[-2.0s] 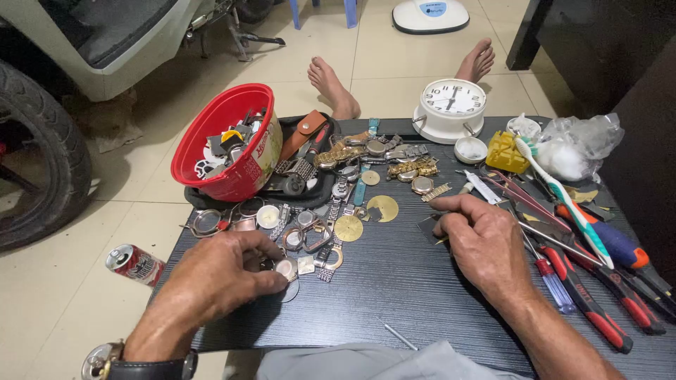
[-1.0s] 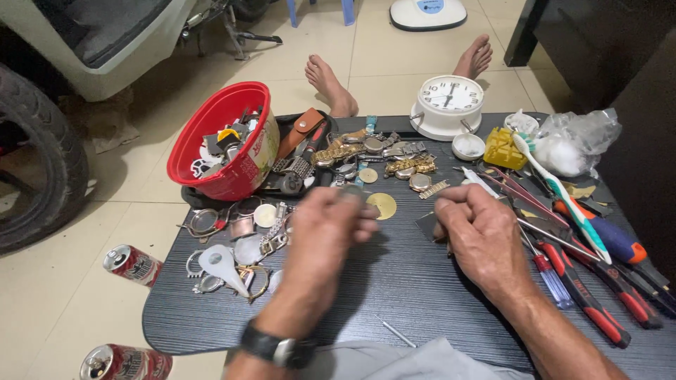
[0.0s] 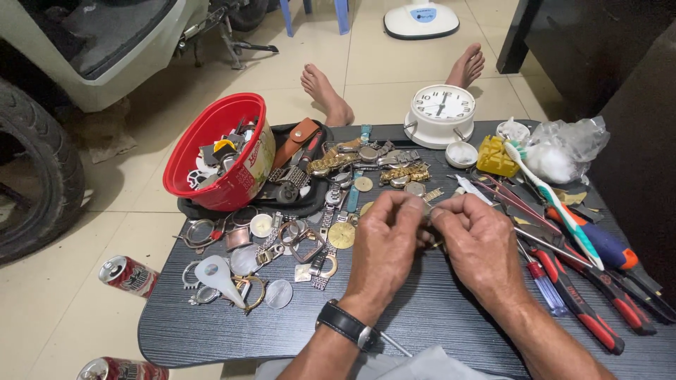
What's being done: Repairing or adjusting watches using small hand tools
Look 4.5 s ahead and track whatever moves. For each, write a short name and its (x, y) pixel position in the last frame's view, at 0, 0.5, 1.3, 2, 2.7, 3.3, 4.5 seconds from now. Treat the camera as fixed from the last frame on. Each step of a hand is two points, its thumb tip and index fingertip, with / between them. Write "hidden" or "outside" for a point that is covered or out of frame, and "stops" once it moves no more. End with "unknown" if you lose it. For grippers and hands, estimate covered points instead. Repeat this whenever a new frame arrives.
left hand: (417, 200)/(424, 205) (411, 208)/(410, 196) (400, 205)/(405, 200) (408, 218)/(407, 196) (411, 219)/(414, 198) stops

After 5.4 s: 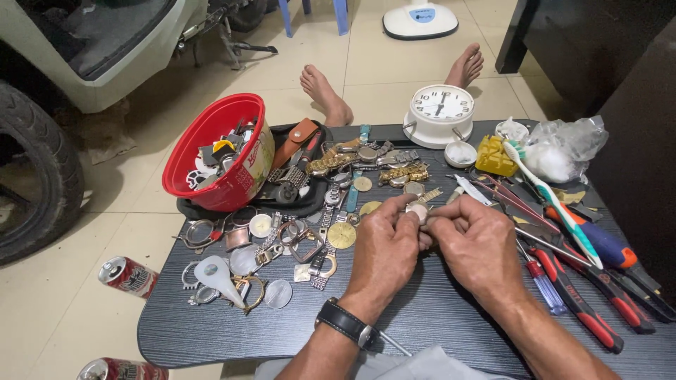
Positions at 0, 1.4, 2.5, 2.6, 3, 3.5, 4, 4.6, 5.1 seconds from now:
left hand: (408, 217)/(414, 199) (411, 216)/(417, 199) (406, 221)/(427, 210) (398, 217)/(421, 201) (407, 212)/(415, 204) (406, 213)/(422, 204) (405, 212)/(420, 205) (406, 213)/(419, 202) (406, 211)/(414, 191)

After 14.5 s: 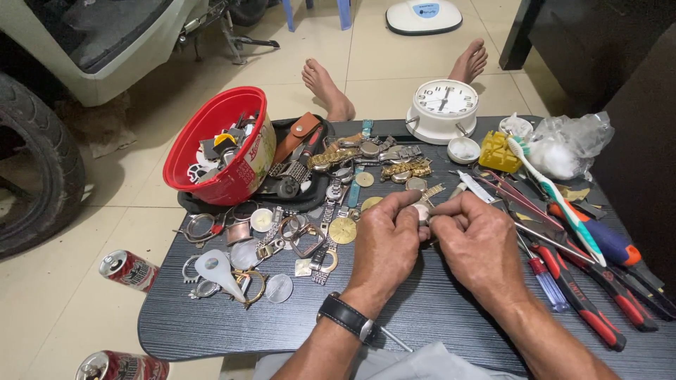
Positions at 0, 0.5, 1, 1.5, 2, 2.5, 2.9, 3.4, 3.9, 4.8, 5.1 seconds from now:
left hand: (407, 212)/(419, 196) (408, 209)/(415, 196) (414, 211)/(414, 194) (416, 212)/(411, 190) (418, 212)/(421, 194) (419, 215)/(428, 191) (410, 214)/(411, 197) (414, 217)/(418, 190) (415, 219)/(418, 189) stops

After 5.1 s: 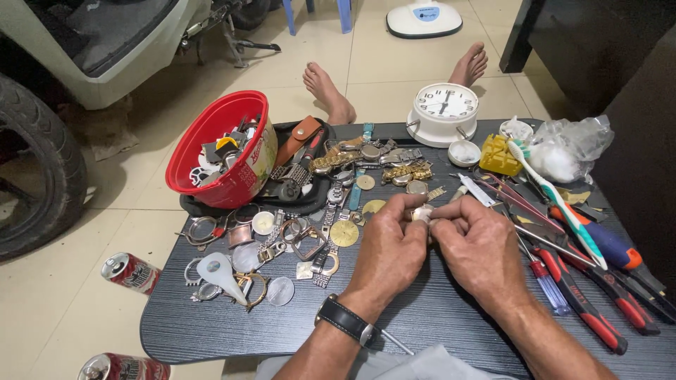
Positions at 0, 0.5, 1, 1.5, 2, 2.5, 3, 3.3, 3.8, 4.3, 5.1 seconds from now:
left hand: (416, 224)/(424, 200) (418, 211)/(418, 194) (414, 217)/(417, 192) (415, 214)/(411, 188) (410, 207)/(418, 193) (416, 216)/(421, 189) (413, 214)/(425, 190) (410, 218)/(423, 192) (415, 221)/(418, 190) (411, 220)/(421, 200) (416, 223)/(427, 194)

